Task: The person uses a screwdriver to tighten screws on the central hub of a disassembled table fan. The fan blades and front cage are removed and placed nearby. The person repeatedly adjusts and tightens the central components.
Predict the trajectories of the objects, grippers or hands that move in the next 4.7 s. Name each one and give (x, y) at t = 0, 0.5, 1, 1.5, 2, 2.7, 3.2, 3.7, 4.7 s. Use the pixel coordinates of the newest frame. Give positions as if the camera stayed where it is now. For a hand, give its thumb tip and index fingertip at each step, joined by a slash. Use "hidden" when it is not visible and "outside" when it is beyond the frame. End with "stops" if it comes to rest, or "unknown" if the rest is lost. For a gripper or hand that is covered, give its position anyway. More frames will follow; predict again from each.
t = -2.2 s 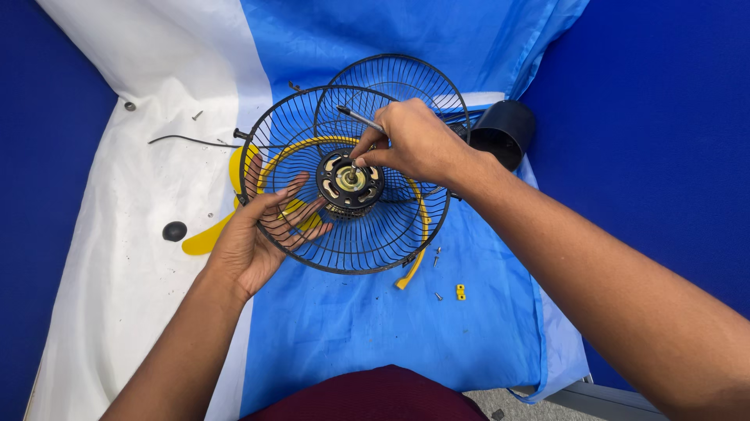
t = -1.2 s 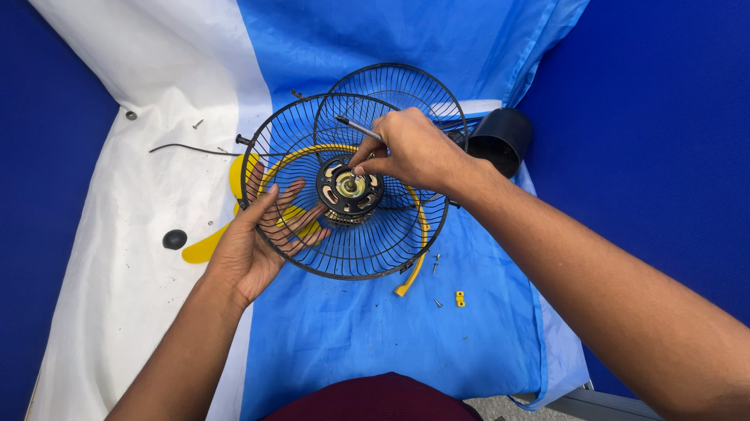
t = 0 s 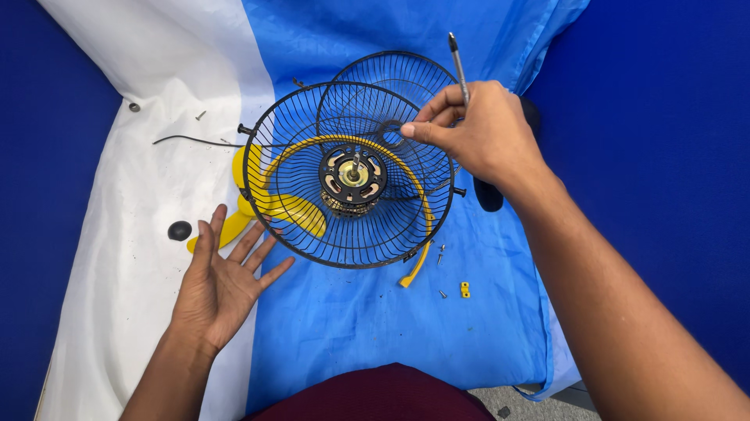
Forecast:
black-handled screwdriver: (472, 129) (469, 166) (468, 179) (470, 192) (465, 195) (462, 200) (448, 226) (449, 219) (429, 170)
small silver screw: hidden hidden hidden hidden hidden hidden hidden (401, 189) (376, 175)
left hand: (200, 218)/(223, 209) (208, 229)/(228, 215) (204, 228)/(224, 217) (154, 218)/(188, 212) (170, 175)/(213, 164) (270, 164)/(294, 156) (398, 215)/(390, 187) (377, 209)/(375, 194) (310, 203)/(308, 183)
right hand: (409, 133)/(429, 128) (405, 162)/(418, 163) (402, 170)/(423, 173) (404, 186)/(419, 188) (401, 186)/(416, 189) (399, 187)/(412, 190) (391, 198)/(390, 201) (395, 195)/(382, 194) (385, 171)/(382, 173)

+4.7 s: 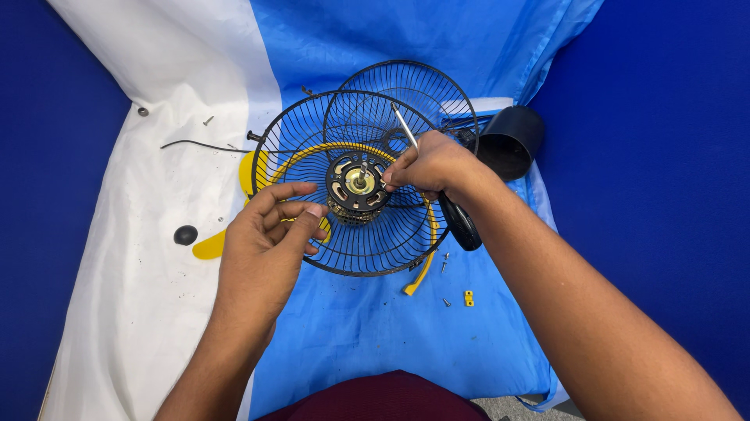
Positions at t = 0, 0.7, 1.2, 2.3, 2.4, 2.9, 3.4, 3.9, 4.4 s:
black-handled screwdriver: (435, 181) (432, 182) (437, 179) (427, 184) (427, 184) (430, 157) (373, 126) (424, 112) (405, 119)
left hand: (317, 211)/(316, 191) (314, 215)/(311, 196) (317, 212)/(318, 194) (312, 213)/(313, 194) (314, 213)/(313, 194) (366, 204)/(359, 184) (378, 123)/(362, 115) (359, 169)/(349, 133) (369, 205)/(360, 166)
right hand: (391, 181)/(389, 183) (389, 183)/(387, 184) (391, 176)/(405, 176) (383, 190)/(397, 186) (382, 191)/(397, 187) (415, 129)/(413, 132) (408, 153)/(432, 74) (415, 99)/(446, 30) (394, 106)/(427, 53)

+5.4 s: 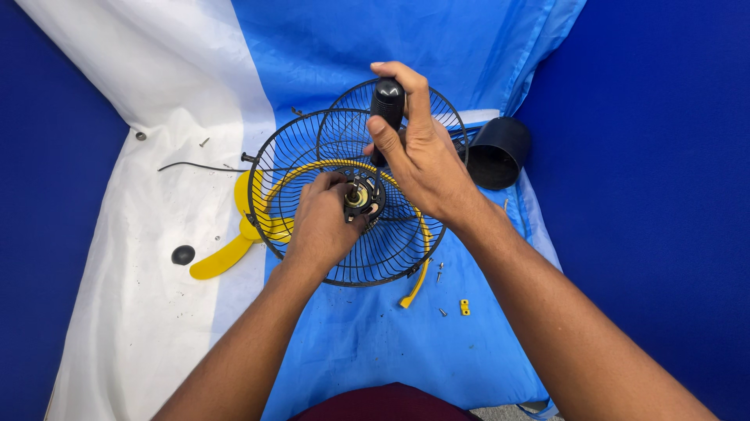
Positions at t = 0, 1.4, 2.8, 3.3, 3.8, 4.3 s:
right hand: (364, 121)/(378, 65) (371, 108)/(375, 53) (350, 100)/(367, 72) (364, 119)/(342, 56) (363, 85)/(364, 109) (382, 83)/(356, 67)

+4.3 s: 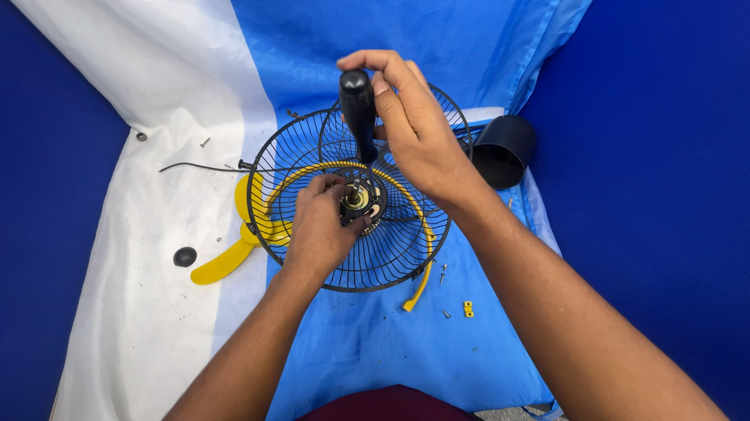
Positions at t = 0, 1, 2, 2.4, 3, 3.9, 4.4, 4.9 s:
black wire fan cage with hub plate and rim clips: (353, 200) (351, 199) (349, 204) (340, 215) (347, 206) (354, 208) (351, 204) (348, 198)
black-handled screwdriver: (366, 143) (356, 248) (411, 202) (404, 210) (405, 209) (408, 199) (412, 199) (405, 196)
left hand: (366, 226)/(352, 192) (360, 216)/(346, 191) (325, 220)/(312, 191) (343, 235)/(331, 201) (351, 207)/(343, 197) (337, 223)/(347, 201) (339, 220)/(345, 201) (339, 215)/(344, 199)
right hand: (379, 84)/(352, 69) (385, 181)/(348, 243) (373, 207)/(379, 192) (364, 224)/(374, 205) (374, 207)/(381, 193) (378, 212)/(396, 206) (376, 216)/(388, 200) (374, 200)/(384, 190)

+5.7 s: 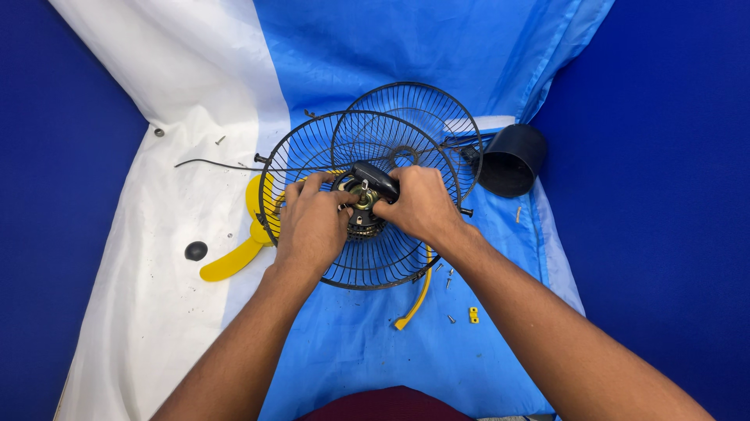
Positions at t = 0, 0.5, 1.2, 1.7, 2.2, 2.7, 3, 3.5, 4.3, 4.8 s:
black-handled screwdriver: (410, 199) (409, 200) (417, 191) (401, 204) (403, 206) (400, 206) (401, 206) (396, 186) (374, 175) (414, 156)
small silver screw: hidden hidden (376, 191) hidden hidden hidden hidden (355, 193) (365, 172) (371, 160)
left hand: (350, 215)/(355, 198) (350, 220)/(357, 202) (347, 218)/(353, 198) (351, 216)/(352, 196) (333, 215)/(330, 186) (302, 222)/(284, 194) (293, 214)/(279, 183) (292, 219)/(277, 183) (296, 223)/(281, 183) (293, 226)/(263, 177)
right hand: (381, 204)/(391, 195) (378, 205)/(392, 194) (380, 194)/(385, 188) (364, 210)/(369, 204) (367, 215)/(373, 206) (368, 217)/(378, 209) (366, 217)/(377, 211) (361, 194)/(372, 186) (349, 181)/(353, 169) (378, 156)/(389, 151)

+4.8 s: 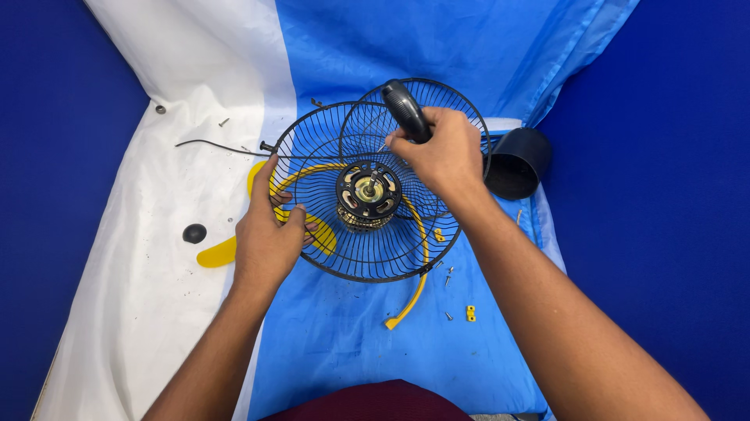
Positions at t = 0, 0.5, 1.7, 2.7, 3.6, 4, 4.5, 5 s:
black wire fan cage with hub plate and rim clips: (368, 192) (370, 193) (372, 193) (371, 186) (373, 186) (369, 187) (369, 174) (373, 182)
black-handled screwdriver: (428, 145) (479, 176) (504, 198) (506, 202) (504, 212) (502, 223) (512, 206) (507, 237)
small silver screw: (383, 146) (437, 173) (461, 181) (460, 182) (458, 189) (456, 203) (468, 179) (465, 207)
left hand: (299, 210)/(270, 157) (299, 204)/(262, 174) (290, 211)/(276, 182) (289, 187)/(273, 174) (307, 194)/(283, 173) (285, 195)/(275, 168) (275, 165)/(268, 153) (291, 190)/(275, 147)
right hand: (391, 143)/(402, 138) (444, 169)/(455, 170) (467, 181)/(476, 183) (469, 180)/(478, 182) (466, 187)/(475, 189) (464, 200)/(472, 204) (476, 180)/(487, 186) (473, 210)/(487, 216)

